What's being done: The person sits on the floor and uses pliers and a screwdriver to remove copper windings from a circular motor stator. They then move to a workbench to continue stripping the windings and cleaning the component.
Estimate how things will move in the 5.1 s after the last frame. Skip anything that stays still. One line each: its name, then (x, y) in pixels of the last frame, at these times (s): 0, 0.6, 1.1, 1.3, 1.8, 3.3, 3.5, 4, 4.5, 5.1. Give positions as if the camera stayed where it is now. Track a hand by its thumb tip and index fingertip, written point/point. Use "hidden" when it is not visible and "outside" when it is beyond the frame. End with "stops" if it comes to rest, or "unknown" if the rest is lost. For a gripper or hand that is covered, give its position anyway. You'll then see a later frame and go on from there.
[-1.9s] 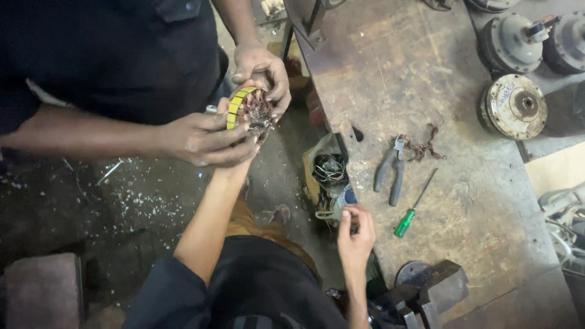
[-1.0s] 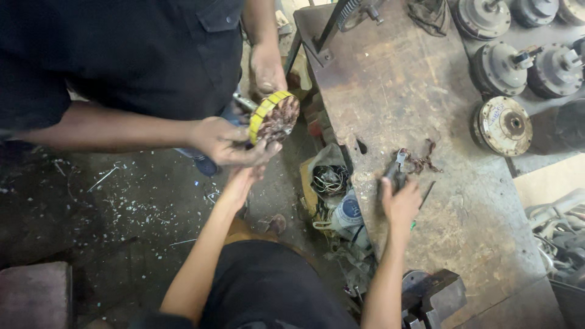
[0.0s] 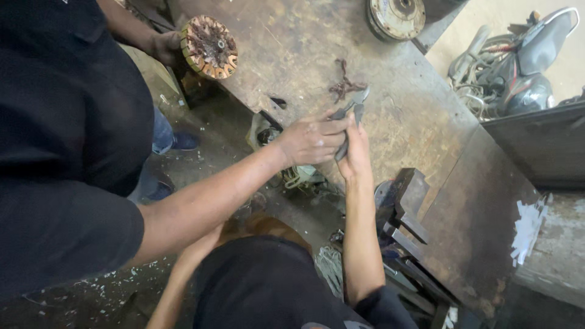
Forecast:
left hand: (335, 145)/(340, 141) (332, 119)/(320, 119) (307, 152)/(304, 147) (301, 235)/(297, 233) (429, 233)/(435, 214) (464, 203)/(461, 201) (470, 200)/(468, 199) (448, 232)/(453, 221) (430, 234)/(431, 219) (408, 219)/(415, 202)
right hand: (353, 115)/(336, 114) (355, 129)/(363, 123) (400, 207)/(408, 201) (398, 217)/(401, 205) (386, 230)/(384, 213) (371, 238)/(363, 231) (369, 237)/(362, 224) (381, 230)/(376, 214) (389, 230)/(388, 218) (387, 220)/(385, 207)

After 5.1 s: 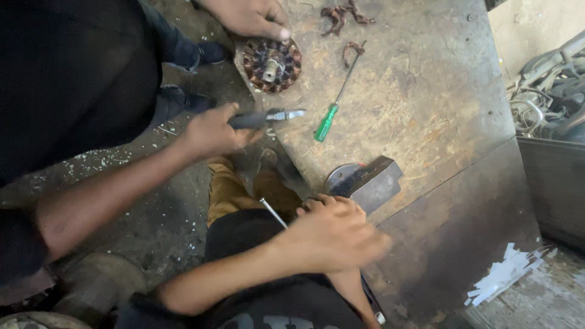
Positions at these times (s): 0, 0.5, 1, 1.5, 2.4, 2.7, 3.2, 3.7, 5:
metal tool drawer: hidden hidden hidden hidden (349, 263) (345, 258) (329, 281) (331, 290) (342, 297)
left hand: (335, 223)/(350, 207) (229, 115)/(257, 124) (219, 117)/(244, 121) (327, 199)/(337, 185) (371, 257)/(363, 248) (363, 253)/(356, 247) (335, 287)/(341, 284) (309, 271)/(305, 244) (316, 283)/(319, 251)
right hand: (309, 213)/(317, 197) (299, 214)/(309, 202) (299, 215)/(309, 202) (300, 219)/(312, 205) (367, 296)/(357, 279) (364, 280)/(359, 263) (308, 311)/(308, 299) (296, 315)/(295, 311) (358, 321)/(351, 314)

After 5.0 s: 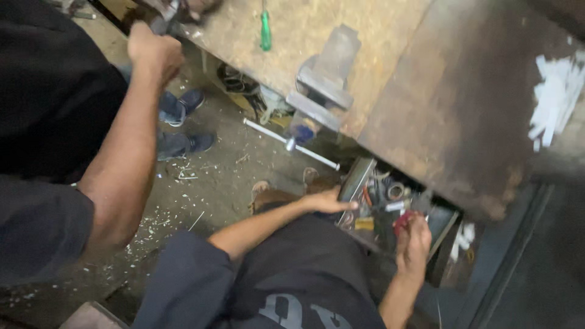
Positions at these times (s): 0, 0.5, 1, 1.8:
metal tool drawer: (395, 210) (370, 170) hidden hidden
red-handled needle-nose pliers: (411, 213) (411, 131) (305, 37) (283, 25)
left hand: (359, 207)/(351, 183) (339, 175)/(334, 174) (250, 153)/(249, 149) (283, 130)/(280, 126)
right hand: (418, 216)/(408, 215) (423, 124)/(403, 137) (314, 36)/(320, 68) (297, 45)/(286, 38)

